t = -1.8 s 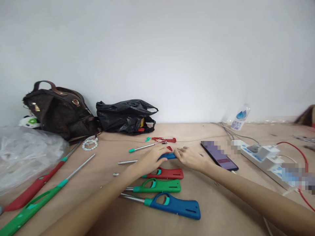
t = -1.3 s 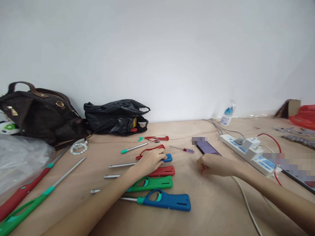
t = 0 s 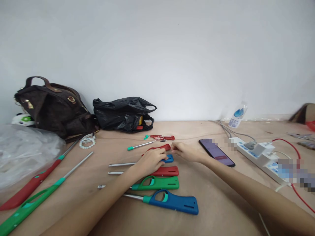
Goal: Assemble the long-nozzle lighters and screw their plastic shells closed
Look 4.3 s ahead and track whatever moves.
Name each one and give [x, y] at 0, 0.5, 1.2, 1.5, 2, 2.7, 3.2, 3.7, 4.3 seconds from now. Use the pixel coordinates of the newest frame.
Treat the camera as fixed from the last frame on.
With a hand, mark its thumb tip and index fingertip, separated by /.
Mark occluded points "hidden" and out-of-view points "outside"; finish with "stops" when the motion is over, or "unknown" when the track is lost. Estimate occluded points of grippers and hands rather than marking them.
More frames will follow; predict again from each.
small screwdriver: [192, 151] [192, 151] [192, 151] [192, 151] [189, 149] [181, 132] [177, 141] [176, 143] [175, 144]
right hand: [174, 151]/[174, 153] [172, 155]/[172, 157] [175, 156]/[173, 159] [173, 157]/[172, 159] [191, 152]/[192, 151] [180, 127]/[180, 130] [174, 136]/[175, 141] [173, 138]/[174, 141] [171, 137]/[176, 140]

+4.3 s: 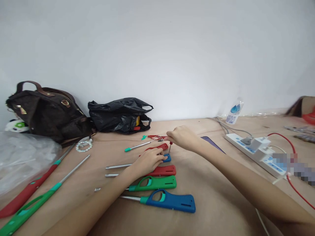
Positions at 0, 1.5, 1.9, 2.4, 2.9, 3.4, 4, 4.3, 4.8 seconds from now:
right hand: [167, 137]/[173, 140] [169, 142]/[169, 143] [168, 141]/[172, 142] [168, 142]/[172, 141] [168, 144]/[167, 141] [167, 141]/[172, 140] [169, 142]/[169, 141] [170, 144]/[169, 140] [171, 141]/[168, 141]

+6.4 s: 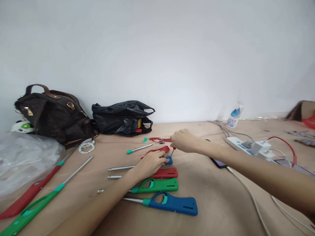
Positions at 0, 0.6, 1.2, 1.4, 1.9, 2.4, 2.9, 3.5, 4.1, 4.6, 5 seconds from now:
blue long-nozzle lighter: [155, 164] [155, 162] [156, 165] [156, 169] [153, 172] [153, 169] [151, 168] [151, 168] [152, 171] [157, 177] [156, 176]
red long-nozzle lighter: [152, 175] [152, 175] [153, 176] [155, 179] [156, 180] [154, 181] [149, 181] [149, 181] [150, 185] [156, 193] [156, 191]
green long-nozzle lighter: [147, 187] [147, 187] [147, 188] [147, 190] [149, 193] [146, 196] [147, 196] [147, 196] [155, 198] [173, 202] [170, 200]
blue long-nozzle lighter: [160, 201] [160, 201] [161, 204] [161, 207] [160, 209] [158, 209] hidden hidden hidden hidden hidden
small screwdriver: [174, 149] [172, 150] [192, 154] [195, 158] stops
red lighter shell half: [161, 140] [161, 140] [161, 140] [161, 140] [159, 139] [159, 140] [159, 139] [164, 135] [157, 150] [156, 156] [156, 161]
left hand: [164, 162]/[169, 163] [163, 162]/[169, 163] [167, 166]/[170, 169] [168, 169]/[172, 171] [166, 170]/[173, 173] [165, 169]/[172, 169] [151, 152]/[156, 153] [153, 161]/[158, 157] [166, 211]/[174, 173] [169, 193]/[181, 178] [174, 205]/[176, 173]
right hand: [172, 144]/[176, 144] [173, 145]/[174, 147] [198, 155]/[197, 157] [185, 145]/[186, 146] [169, 139]/[167, 138] [169, 141]/[168, 140] [169, 142]/[168, 140] [178, 135]/[175, 138] [166, 150]/[171, 160] [165, 158]/[170, 163] [171, 160]/[170, 157]

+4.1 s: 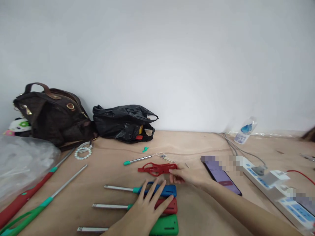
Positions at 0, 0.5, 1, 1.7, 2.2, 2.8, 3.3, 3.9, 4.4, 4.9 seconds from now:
blue long-nozzle lighter: [150, 191] [155, 199] stops
red long-nozzle lighter: [147, 206] [152, 218] stops
green long-nozzle lighter: [150, 227] outside outside [151, 234] stops
red lighter shell half: [157, 170] [157, 177] [155, 180] [155, 176] [155, 176] [155, 176] [155, 176] [155, 176] [155, 176] [153, 178]
metal nozzle with wired igniter: [145, 158] [145, 158] [145, 158] [147, 157] [144, 156] [139, 171] [140, 173] [140, 174] [140, 175] [141, 177]
left hand: outside/[174, 199] [167, 222]/[182, 208] outside/[177, 200] [146, 158]/[151, 156] [144, 155]/[147, 157] [138, 170]/[142, 172] [138, 171]/[141, 175] [138, 172]/[141, 176] [138, 173]/[141, 175] [139, 176]/[140, 180]
right hand: [168, 169]/[172, 181] [166, 180]/[171, 186] [172, 181]/[171, 176] [170, 159]/[170, 162] [169, 156]/[167, 158] [165, 169]/[164, 170] [165, 175]/[163, 176] stops

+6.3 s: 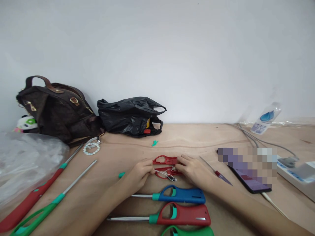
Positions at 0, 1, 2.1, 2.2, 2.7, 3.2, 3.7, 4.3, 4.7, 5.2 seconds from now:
left hand: [150, 170]/[152, 179] [152, 171]/[159, 174] [154, 169]/[161, 170] [154, 169]/[161, 170] [157, 172]/[161, 170] [158, 172]/[161, 172] [160, 174]/[160, 176] [158, 170]/[159, 170] stops
right hand: [178, 170]/[177, 171] [179, 171]/[177, 170] [181, 169]/[177, 168] [181, 168]/[176, 167] [165, 170]/[163, 169] [167, 169]/[164, 173] [166, 173]/[166, 174] [168, 169]/[166, 171] stops

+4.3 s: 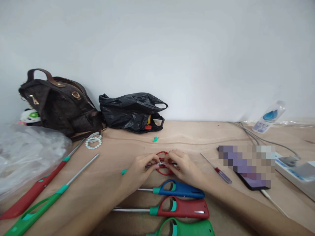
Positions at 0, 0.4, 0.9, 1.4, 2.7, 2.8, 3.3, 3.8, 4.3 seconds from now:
left hand: [158, 165]/[159, 165] [159, 165]/[159, 166] [158, 165]/[159, 165] [159, 168]/[162, 170] [156, 167]/[159, 167] [155, 167]/[158, 167] [152, 167]/[157, 168] stops
right hand: [168, 164]/[166, 166] [169, 164]/[165, 166] [170, 163]/[165, 166] [169, 166]/[166, 169] [173, 166]/[170, 160] [175, 169]/[171, 162] [178, 170]/[174, 167] [178, 168]/[172, 169] [179, 168]/[173, 169]

